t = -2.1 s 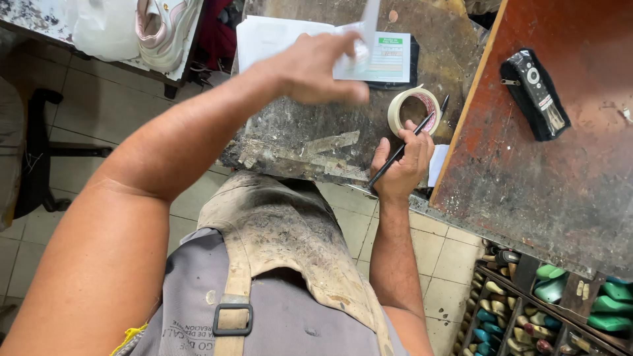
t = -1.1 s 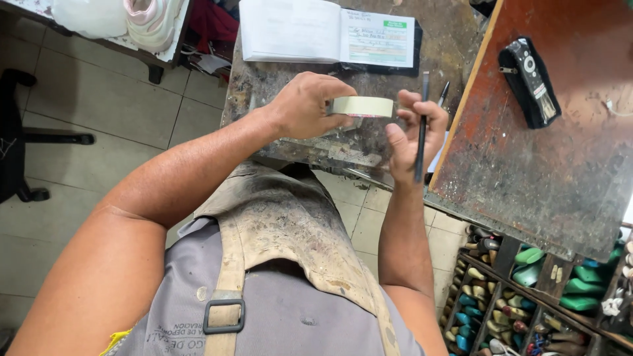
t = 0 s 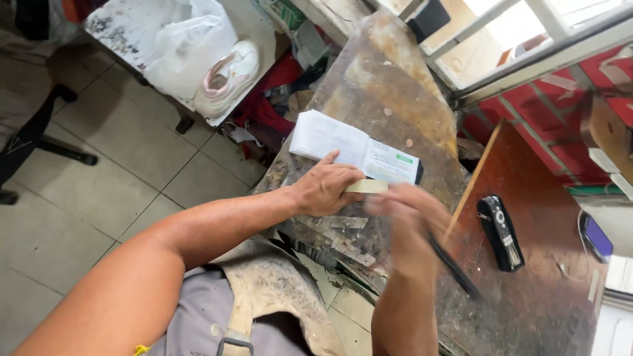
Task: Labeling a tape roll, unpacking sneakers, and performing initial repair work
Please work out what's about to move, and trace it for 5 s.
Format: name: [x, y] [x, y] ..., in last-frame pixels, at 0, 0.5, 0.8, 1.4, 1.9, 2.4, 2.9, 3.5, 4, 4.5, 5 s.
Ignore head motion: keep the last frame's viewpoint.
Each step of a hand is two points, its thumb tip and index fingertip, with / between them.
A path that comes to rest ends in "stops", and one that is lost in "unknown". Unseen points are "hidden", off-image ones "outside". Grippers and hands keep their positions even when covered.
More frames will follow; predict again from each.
black marker pen: [450, 262] [447, 196] [421, 186] [395, 232] [396, 235] [414, 254] [424, 229] [416, 229] [418, 229] stops
right hand: [384, 203]/[381, 198] [387, 169]/[379, 169] [403, 142]/[404, 137] [398, 210]/[403, 207] [396, 216]/[398, 210] [381, 216]/[387, 224] [381, 192]/[389, 202] [378, 191]/[383, 200] [380, 192]/[384, 201] [381, 195]/[387, 205] [384, 194]/[389, 205]

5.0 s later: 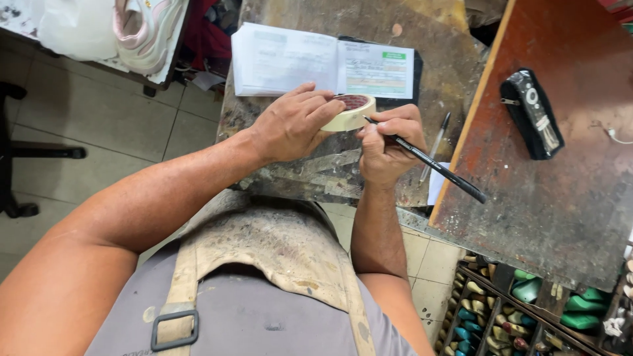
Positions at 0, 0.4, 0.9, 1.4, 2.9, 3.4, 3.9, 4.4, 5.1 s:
black marker pen: [425, 159] [422, 159] [423, 159] [425, 159] [438, 150] [426, 154] [424, 157] stops
left hand: [335, 132]/[344, 103] [336, 131]/[343, 104] [335, 131]/[342, 105] [336, 131]/[342, 105] [336, 135]/[333, 114] [334, 133]/[329, 117] stops
right hand: [372, 118]/[381, 131] [367, 119]/[376, 131] [367, 119]/[376, 131] [367, 118]/[376, 132] [391, 125]/[402, 130] [370, 121]/[380, 131] [370, 123]/[381, 133] [365, 122]/[375, 134] [366, 118]/[374, 130]

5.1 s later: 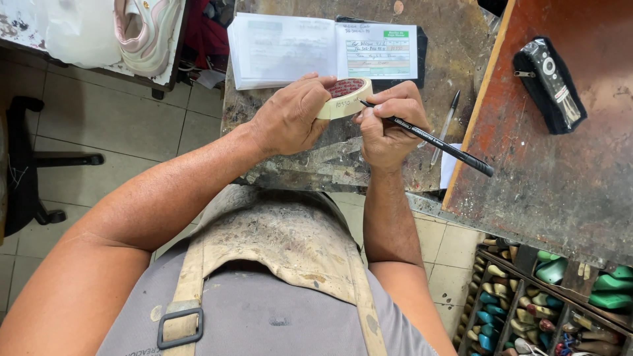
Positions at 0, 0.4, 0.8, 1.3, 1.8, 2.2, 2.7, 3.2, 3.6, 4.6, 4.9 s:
black marker pen: [427, 137] [428, 137] [427, 136] [431, 134] [431, 133] [432, 120] [431, 138] [428, 139] [427, 137] [431, 133] [431, 131]
right hand: [368, 103]/[377, 114] [367, 101]/[378, 116] [370, 101]/[379, 114] [372, 101]/[381, 115] [375, 100]/[384, 113] [376, 123]/[388, 123] [369, 110]/[382, 119] [366, 107]/[377, 119] [367, 104]/[377, 118] [372, 103]/[383, 116] [374, 102]/[386, 113]

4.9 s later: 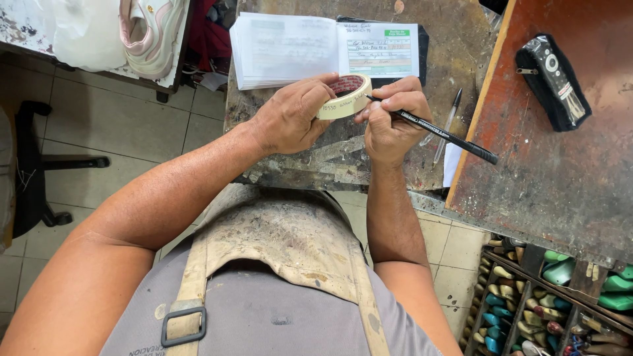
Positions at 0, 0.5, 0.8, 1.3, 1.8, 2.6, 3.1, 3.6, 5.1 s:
black marker pen: [431, 128] [431, 128] [429, 129] [425, 133] [442, 125] [432, 137] [418, 143] [411, 144] [409, 144]
left hand: [339, 116]/[328, 110] [337, 116]/[326, 109] [336, 115]/[325, 109] [333, 114]/[326, 109] [333, 115]/[325, 107] [334, 117]/[339, 89] [340, 122]/[344, 83] stops
right hand: [374, 99]/[386, 110] [372, 100]/[386, 112] [370, 100]/[382, 113] [366, 100]/[378, 113] [390, 101]/[407, 106] [371, 108]/[386, 117] [355, 111]/[364, 118] stops

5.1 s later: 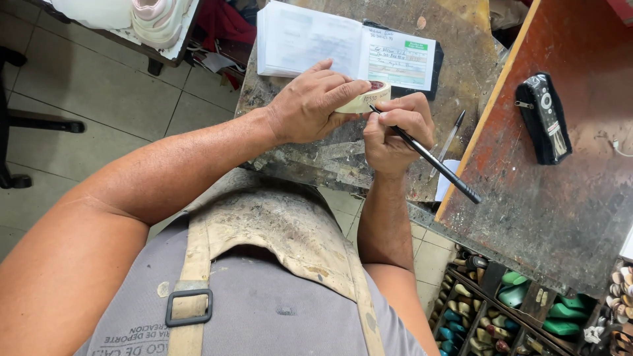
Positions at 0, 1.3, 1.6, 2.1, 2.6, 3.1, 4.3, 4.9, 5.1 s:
black marker pen: [425, 153] [431, 152] [434, 151] [439, 146] [442, 148] [442, 145] [451, 141] [447, 144] [447, 144]
left hand: [360, 116]/[371, 82] [358, 117]/[369, 86] [357, 116]/[369, 86] [358, 118]/[364, 91] [358, 115]/[356, 98] [357, 115]/[353, 100] [353, 119]/[345, 99] [352, 119]/[344, 103] [352, 119]/[342, 105]
right hand: [376, 112]/[383, 119] [383, 113]/[390, 120] [385, 113]/[391, 120] [389, 107]/[399, 115] [386, 109]/[395, 119] [389, 109]/[398, 118] [393, 108]/[406, 117] [392, 110]/[403, 121] [390, 110]/[402, 120]

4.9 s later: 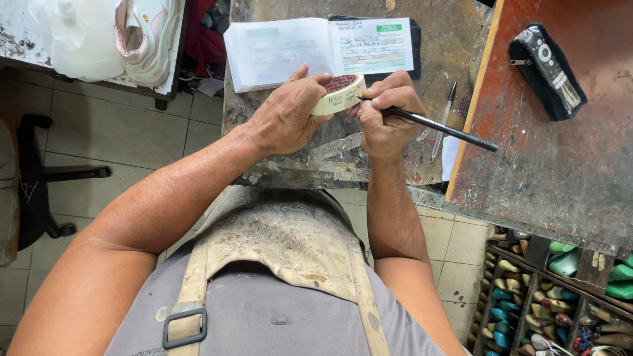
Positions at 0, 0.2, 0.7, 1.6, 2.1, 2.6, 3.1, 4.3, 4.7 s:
right hand: [365, 100]/[376, 109] [364, 101]/[376, 108] [366, 98]/[378, 106] [365, 98]/[376, 110] [362, 96]/[374, 108] [364, 96]/[375, 109] [365, 94]/[377, 107] [368, 99]/[377, 102] [408, 82]/[411, 79]

